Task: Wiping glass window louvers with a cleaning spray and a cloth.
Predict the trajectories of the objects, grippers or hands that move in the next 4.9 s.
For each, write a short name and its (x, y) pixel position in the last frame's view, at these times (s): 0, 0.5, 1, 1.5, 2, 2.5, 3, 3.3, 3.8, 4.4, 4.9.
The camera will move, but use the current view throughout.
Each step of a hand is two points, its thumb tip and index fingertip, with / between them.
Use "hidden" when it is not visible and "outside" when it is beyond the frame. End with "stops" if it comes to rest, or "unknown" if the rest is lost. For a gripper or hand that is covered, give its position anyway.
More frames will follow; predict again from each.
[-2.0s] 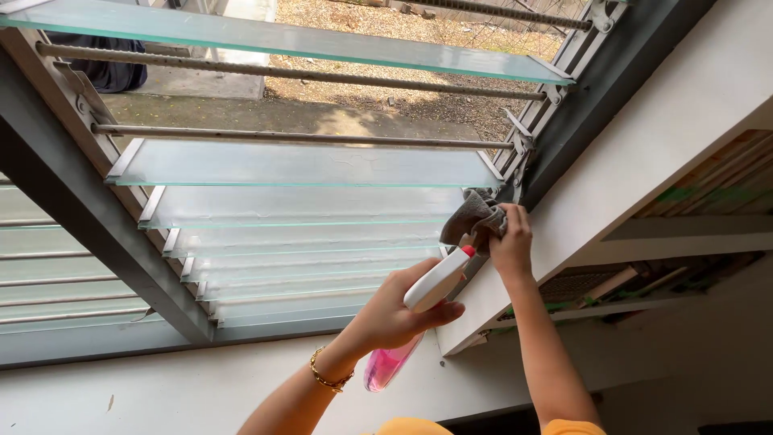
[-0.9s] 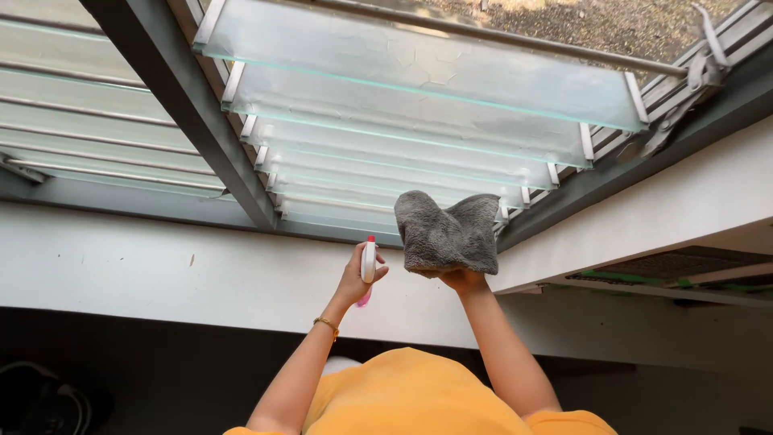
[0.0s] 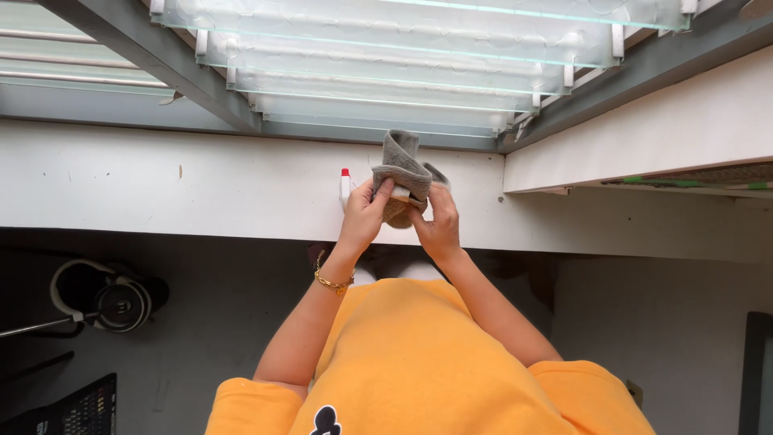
gray cleaning cloth: (405, 179) (396, 223) (425, 225) (457, 253) (463, 171) (429, 182) (419, 191) (422, 188) (450, 236) outside outside
left hand: (393, 183)/(398, 173) (378, 187)/(394, 192) (406, 250)/(399, 213) (449, 258)/(463, 180) (443, 178)/(443, 165) (396, 228)/(409, 224) (399, 217)/(391, 211) (400, 220)/(387, 216) (450, 230)/(441, 211) (451, 199)/(442, 155) (391, 134)/(393, 115)
right hand: (407, 207)/(415, 185) (412, 220)/(414, 207) (443, 221)/(442, 206) (467, 239)/(464, 219) (502, 189)/(500, 175) (467, 237)/(457, 226) (440, 206)/(448, 195) (427, 219)/(419, 201) (459, 228)/(463, 211) outside outside

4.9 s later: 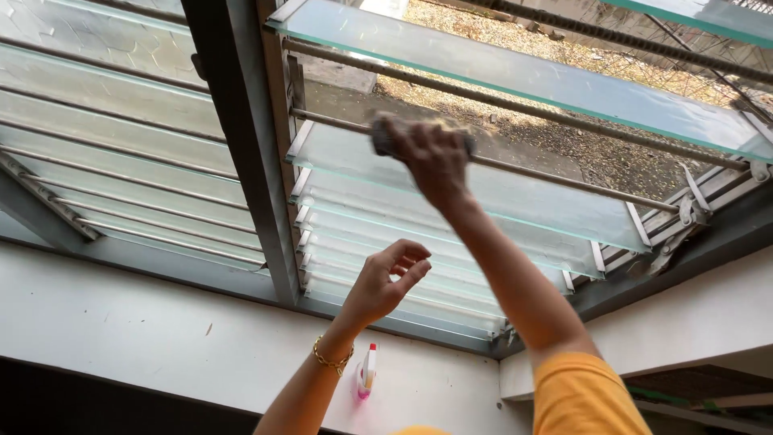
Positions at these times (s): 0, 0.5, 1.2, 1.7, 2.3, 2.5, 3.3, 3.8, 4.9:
gray cleaning cloth: (417, 138) (618, 296) (656, 264) (521, 52) (669, 120) (641, 123) (586, 119) (392, 80) (682, 92)
glass window louvers: (465, 199) (462, 178) (474, 173) (493, 171) stops
left hand: (430, 264)/(429, 257) (452, 62)/(467, 45) (479, 17)/(486, 16) outside (524, 35)/(515, 3) (574, 43)/(561, 15) (408, 158)/(406, 142) (410, 182)/(409, 170) (482, 118)/(498, 65)
right hand: (403, 152)/(389, 123) (653, 272)/(652, 272) (694, 249)/(687, 247) (466, 86)/(459, 66) (602, 120)/(630, 100) (607, 132)/(624, 108) (556, 119)/(564, 100) (370, 87)/(354, 57) (636, 121)/(667, 107)

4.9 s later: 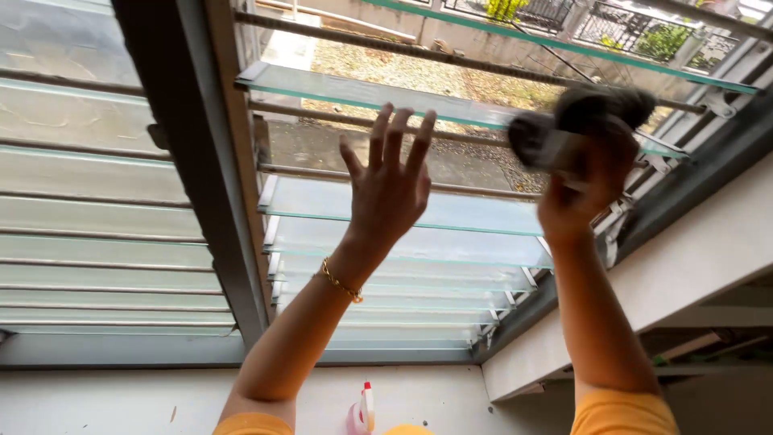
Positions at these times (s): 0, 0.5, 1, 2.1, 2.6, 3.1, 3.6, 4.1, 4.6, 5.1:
gray cleaning cloth: (577, 124) (423, 62) (403, 57) (631, 90) (595, 94) (344, 86) (609, 272) (642, 282) (640, 72) (482, 34)
glass window louvers: (429, 211) (429, 211) (429, 211) (429, 211) (429, 211) (429, 211) (411, 205) (433, 222) (360, 281) (360, 281)
left hand: (415, 164)/(420, 118) (392, 199)/(390, 180) (349, 159)/(348, 126) (486, 165)/(495, 139) (403, 167)/(403, 121) (336, 218)/(328, 195) (571, 198)/(583, 172) (534, 95)/(579, 30) (502, 129)/(533, 73) (440, 170)/(439, 145)
right hand: (547, 151)/(569, 138) (403, 82)/(393, 50) (367, 73)/(355, 41) (593, 103)/(607, 70) (576, 102)/(593, 76) (344, 95)/(329, 78) (602, 275)/(626, 253) (650, 286)/(667, 275) (609, 96)/(622, 75) (498, 47)/(499, 15)

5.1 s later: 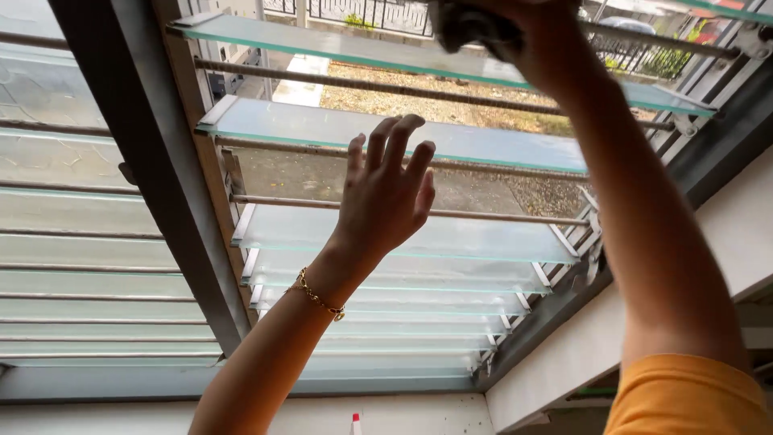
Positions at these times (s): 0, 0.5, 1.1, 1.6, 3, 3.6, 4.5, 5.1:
pink spray bottle: (356, 425) (356, 425) (356, 425) (356, 425) (356, 425) (356, 425) (356, 425) outside
gray cleaning cloth: (477, 24) (681, 279) (433, 433) (377, 386) (489, 429) outside (400, 401) outside
left hand: (426, 173)/(424, 147) (481, 301)/(497, 292) outside/(435, 427) outside outside outside outside/(352, 417) outside
right hand: (494, 38)/(495, 3) (644, 340)/(673, 322) outside/(438, 418) (377, 398)/(364, 388) outside/(486, 425) outside (417, 396)/(412, 380) outside

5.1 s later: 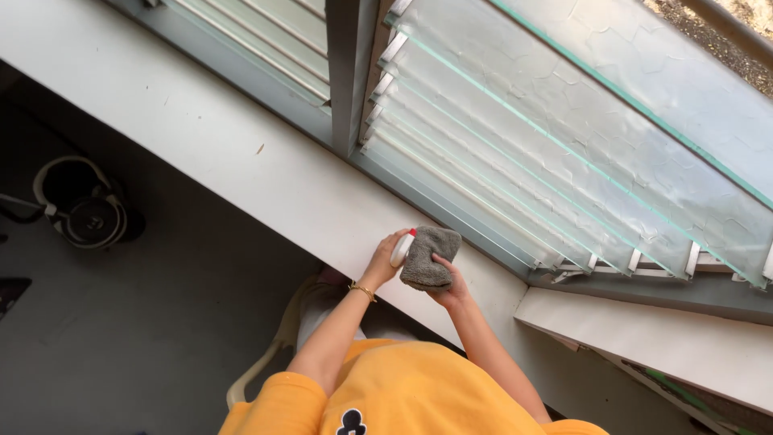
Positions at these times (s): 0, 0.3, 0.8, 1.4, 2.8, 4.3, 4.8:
pink spray bottle: (402, 248) (336, 240) (264, 265) (215, 224) (181, 28) (157, 37) (157, 37)
gray cleaning cloth: (430, 259) (389, 195) (301, 152) (317, 141) (249, 100) (247, 150) (242, 140)
left hand: (407, 259)/(407, 229) (349, 240)/(332, 214) (260, 239)/(238, 225) (199, 186)/(180, 172) (177, 9)/outside (233, 140)/(229, 128) (236, 139)/(239, 125)
right hand: (437, 253)/(423, 248) (400, 192)/(370, 183) (325, 160)/(339, 137) (338, 136)/(348, 133) (282, 103)/(289, 90) (243, 166)/(241, 154) (237, 137)/(242, 121)

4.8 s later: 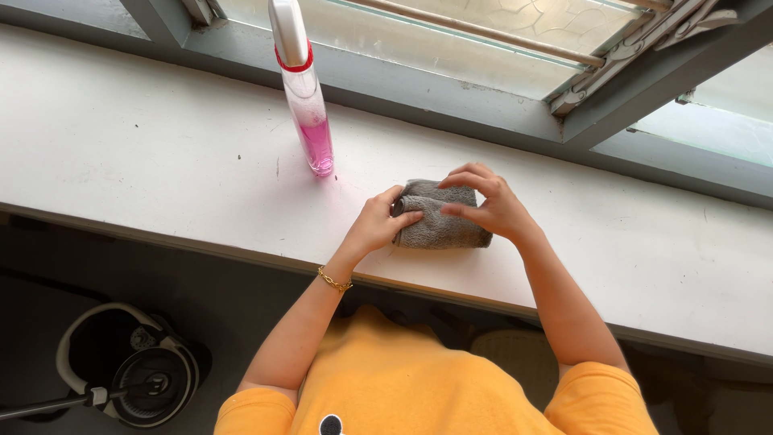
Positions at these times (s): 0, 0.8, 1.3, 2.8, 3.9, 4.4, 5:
gray cleaning cloth: (440, 215) (485, 274) (525, 389) outside outside outside outside
beige plastic chair: (517, 362) (517, 362) outside outside stops
left hand: (422, 215)/(410, 192) (488, 261)/(503, 238) (535, 394)/(550, 377) outside outside outside outside
right hand: (441, 215)/(438, 189) (511, 262)/(509, 257) outside outside outside outside outside

